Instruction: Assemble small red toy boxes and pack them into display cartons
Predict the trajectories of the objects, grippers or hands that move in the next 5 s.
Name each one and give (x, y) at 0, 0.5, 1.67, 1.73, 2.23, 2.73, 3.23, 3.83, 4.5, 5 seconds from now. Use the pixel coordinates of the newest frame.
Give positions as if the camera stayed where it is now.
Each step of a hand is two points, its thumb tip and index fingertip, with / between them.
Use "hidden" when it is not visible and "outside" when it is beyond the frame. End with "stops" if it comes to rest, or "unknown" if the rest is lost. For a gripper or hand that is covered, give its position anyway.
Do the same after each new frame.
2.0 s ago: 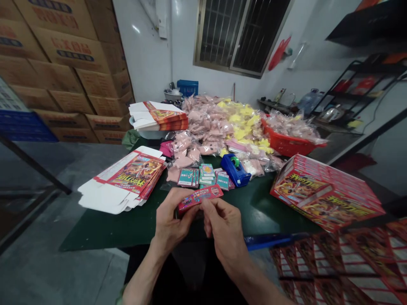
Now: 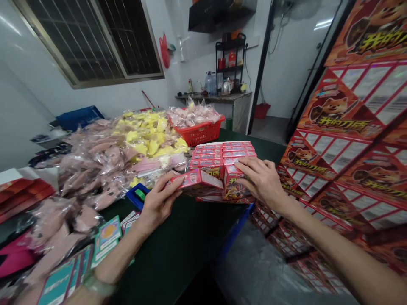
small red toy box: (198, 183) (163, 153) (187, 122) (188, 122) (167, 123) (167, 232) (184, 235) stops
left hand: (178, 191)/(185, 179) (150, 168)/(137, 144) (178, 129)/(181, 109) (179, 128)/(182, 107) (159, 127)/(151, 104) (159, 221)/(166, 210) (187, 189)/(192, 173) (205, 180)/(208, 157) (203, 172)/(213, 158) (209, 181)/(219, 169)
right hand: (238, 177)/(235, 164) (216, 175)/(218, 154) (207, 172)/(210, 152) (206, 172)/(209, 152) (220, 180)/(212, 152) (231, 173)/(226, 155) (231, 172)/(226, 156) (234, 171)/(228, 156) (235, 170)/(228, 155) (229, 173)/(226, 155)

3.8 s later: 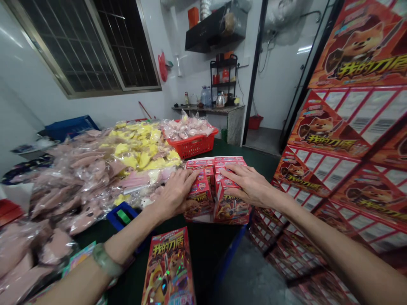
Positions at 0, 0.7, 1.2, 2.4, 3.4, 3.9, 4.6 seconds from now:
small red toy box: (169, 269) (169, 269) (169, 269) (164, 292) (175, 204) (180, 161) (180, 165)
left hand: (196, 200)/(200, 175) (193, 192)/(205, 176) (200, 203)/(211, 188) (183, 284)/(181, 225) unknown
right hand: (227, 190)/(221, 173) (228, 189)/(221, 172) (222, 193)/(219, 172) (212, 201)/(207, 182) (209, 201)/(205, 182) (210, 204)/(205, 184) (210, 202)/(210, 170)

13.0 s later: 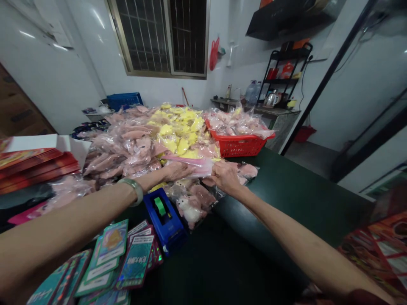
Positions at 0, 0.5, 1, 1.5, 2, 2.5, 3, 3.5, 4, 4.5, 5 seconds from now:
left hand: (194, 171)/(188, 174) (212, 182)/(201, 176) (210, 179)/(207, 173) (204, 181)/(200, 179) (200, 186)/(194, 184) (205, 192)/(207, 176) (207, 182)/(205, 181) (207, 188)/(213, 181) (207, 182)/(205, 184) (209, 182)/(203, 180) (206, 178)/(205, 180)
right hand: (212, 173)/(214, 178) (214, 185)/(213, 193) (212, 191)/(211, 199) (217, 185)/(214, 188) (214, 186)/(216, 192) (218, 185)/(224, 189) (214, 189)/(215, 197) (213, 191)/(208, 186) (218, 189)/(207, 187) (213, 181)/(206, 181) (214, 181)/(206, 181)

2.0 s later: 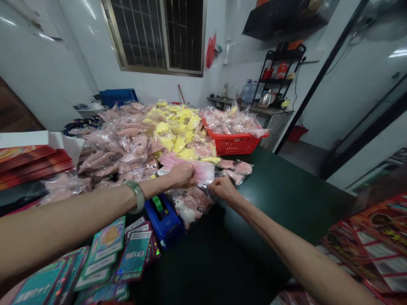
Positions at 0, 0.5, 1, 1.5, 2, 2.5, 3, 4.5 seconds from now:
clear plastic bag: hidden hidden hidden hidden hidden hidden (208, 172) (178, 96)
left hand: (196, 183)/(191, 181) (201, 189)/(203, 173) (203, 179)/(201, 178) (203, 185)/(209, 178) (203, 179)/(201, 181) (205, 179)/(199, 177) (202, 175)/(201, 177) unknown
right hand: (210, 183)/(211, 188) (214, 182)/(220, 186) (210, 186)/(211, 194) (209, 188)/(204, 183) (213, 186)/(203, 183) (209, 178)/(202, 178) (210, 178)/(202, 178) (204, 170)/(206, 167)

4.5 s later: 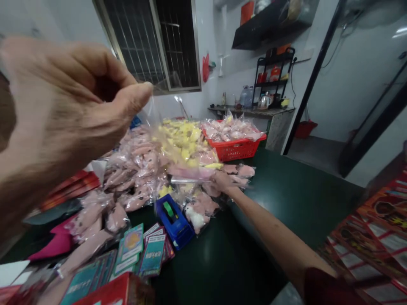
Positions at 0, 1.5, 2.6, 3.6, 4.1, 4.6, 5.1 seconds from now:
pack of clear bags with pink strips: (191, 175) hidden (190, 186) stops

